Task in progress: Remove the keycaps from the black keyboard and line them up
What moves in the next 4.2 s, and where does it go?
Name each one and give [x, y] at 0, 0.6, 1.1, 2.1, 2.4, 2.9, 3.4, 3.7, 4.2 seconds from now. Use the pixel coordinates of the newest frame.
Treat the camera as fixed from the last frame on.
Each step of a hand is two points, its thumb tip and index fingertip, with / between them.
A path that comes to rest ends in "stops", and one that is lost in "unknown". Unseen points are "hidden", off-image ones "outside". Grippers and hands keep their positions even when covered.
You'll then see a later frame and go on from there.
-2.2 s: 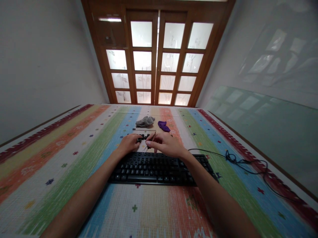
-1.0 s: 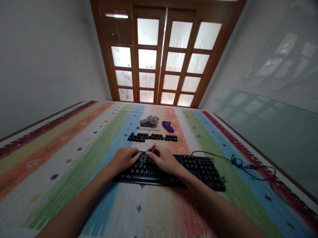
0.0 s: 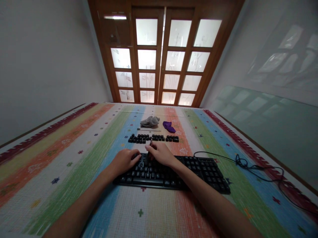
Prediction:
wire keycap puller: [151, 145] [152, 140] [155, 140] [160, 134] [163, 133] [168, 130] [170, 129] [170, 129] [169, 131]
black keycap: [151, 157] [151, 148] [153, 147] [152, 148] [150, 143] [151, 150] [150, 146] [149, 143] [149, 140]
left hand: [140, 156]/[139, 158] [147, 160]/[148, 146] [146, 158]/[146, 150] [148, 149]/[146, 145] [145, 140]/[143, 135] [150, 150]/[152, 149] [149, 149]/[150, 150] [148, 145]/[150, 147] [147, 142]/[148, 144]
right hand: [145, 146]/[149, 154] [148, 143]/[148, 148] [150, 141]/[150, 147] [155, 136]/[155, 143] [158, 133]/[156, 138] [164, 129]/[162, 134] [165, 128]/[163, 132] [165, 128]/[163, 133] [163, 130]/[161, 135]

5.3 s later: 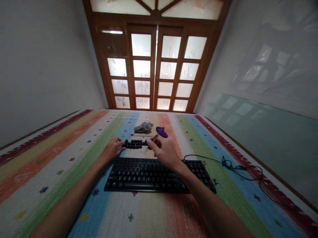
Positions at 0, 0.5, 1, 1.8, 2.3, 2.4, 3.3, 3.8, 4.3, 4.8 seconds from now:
wire keycap puller: [153, 139] [151, 141] [148, 154] [148, 156] [149, 155] [148, 155] [144, 152] [146, 151] [149, 148] [148, 146]
black keycap: hidden hidden hidden hidden hidden hidden hidden hidden [148, 161] [146, 154]
left hand: [124, 148]/[125, 146] [124, 147]/[125, 146] [128, 151]/[129, 150] [138, 162]/[138, 164] stops
right hand: [148, 140]/[148, 145] [146, 142]/[147, 147] [144, 158]/[145, 159] [142, 161]/[145, 161] [143, 161]/[144, 160] [143, 161]/[144, 161] [140, 155]/[142, 160] [142, 152]/[144, 159] [144, 149]/[145, 156] [143, 147]/[146, 153]

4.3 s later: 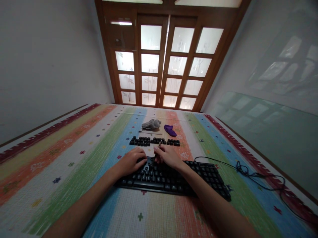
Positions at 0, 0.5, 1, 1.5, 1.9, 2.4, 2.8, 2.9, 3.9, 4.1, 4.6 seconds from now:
wire keycap puller: [158, 147] [158, 144] [157, 144] [158, 147] [158, 145] [162, 142] [167, 138] stops
black keycap: [157, 159] [157, 154] [154, 155] [158, 159] [161, 156] [155, 154] [156, 152] [156, 150] [155, 146] stops
left hand: [146, 160]/[146, 162] [146, 160]/[147, 162] [150, 164]/[153, 149] [151, 166]/[152, 156] [152, 161]/[152, 155] [151, 155]/[151, 151] [152, 153]/[153, 154] [151, 151]/[153, 153] [152, 146]/[153, 147] [151, 145]/[153, 146] [152, 145]/[153, 144]
right hand: [153, 147]/[154, 154] [153, 145]/[155, 152] [152, 146]/[152, 150] [156, 150]/[154, 154] [155, 148]/[154, 152] [159, 143]/[159, 149] [164, 138]/[164, 143] [164, 138]/[164, 143] [163, 139]/[164, 144] stops

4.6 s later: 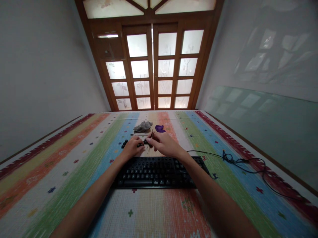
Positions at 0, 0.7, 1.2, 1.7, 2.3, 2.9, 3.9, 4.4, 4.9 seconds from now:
wire keycap puller: [151, 137] [147, 154] [145, 155] [144, 155] [145, 152] [144, 149] [148, 142] [151, 140] [156, 133]
black keycap: hidden hidden hidden hidden hidden [144, 160] [145, 150] [141, 154] [146, 151]
left hand: [143, 146]/[144, 145] [139, 163]/[144, 163] [140, 163]/[144, 164] [141, 163]/[143, 165] [140, 163]/[144, 164] [140, 164]/[144, 164] [143, 161]/[142, 148] [141, 157]/[141, 148] [146, 153]/[147, 154]
right hand: [147, 140]/[148, 144] [141, 162]/[147, 161] [140, 163]/[144, 162] [138, 161]/[143, 162] [141, 157]/[143, 159] [141, 152]/[145, 157] [144, 145]/[145, 150] [147, 141]/[149, 148] [153, 134]/[154, 140]

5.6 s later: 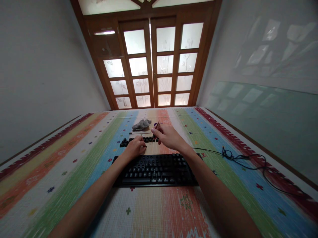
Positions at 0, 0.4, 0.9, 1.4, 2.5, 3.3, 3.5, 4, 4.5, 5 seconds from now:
wire keycap puller: [156, 128] [156, 129] [155, 129] [153, 132] [154, 151] [146, 156] [143, 154] [144, 147] [145, 145] [146, 143]
left hand: [144, 147]/[145, 149] [144, 146]/[145, 147] [145, 146]/[145, 146] [144, 145]/[145, 145] [143, 161]/[146, 162] [142, 162]/[146, 162] [142, 162]/[146, 162] [142, 163]/[145, 163] [142, 162]/[146, 162] [147, 165]/[147, 149]
right hand: [151, 129]/[155, 136] [151, 130]/[154, 136] [150, 131]/[153, 137] [148, 134]/[152, 139] [149, 156]/[152, 157] [140, 161]/[145, 163] [138, 159]/[143, 161] [141, 151]/[146, 155] [142, 147]/[148, 153] [143, 146]/[145, 152]

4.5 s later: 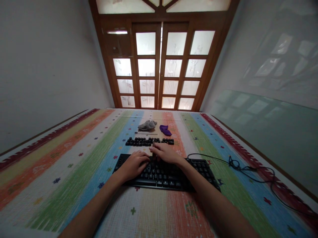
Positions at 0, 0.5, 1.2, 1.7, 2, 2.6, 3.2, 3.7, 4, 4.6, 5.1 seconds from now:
wire keycap puller: [153, 145] [155, 144] [161, 140] [169, 135] [171, 133] [174, 132] [174, 133] [171, 136] [170, 138] [166, 149] [161, 155]
black keycap: [153, 157] [156, 153] [151, 151] [154, 149] [155, 146] stops
left hand: [147, 163]/[151, 163] [154, 166]/[154, 150] [151, 153]/[152, 150] [152, 151]/[155, 152] [153, 148]/[153, 151] [152, 146]/[153, 148] [152, 145]/[153, 147] [151, 146]/[152, 145] [151, 145]/[151, 147] [151, 150]/[151, 152] [155, 163]/[157, 165]
right hand: [149, 148]/[154, 154] [152, 147]/[153, 152] [156, 143]/[159, 148] [164, 138]/[165, 142] [166, 137]/[167, 142] [168, 135]/[171, 140] [168, 137]/[170, 141] [166, 142]/[167, 144] [164, 144]/[166, 146] [160, 157]/[162, 155] [156, 164]/[161, 161]

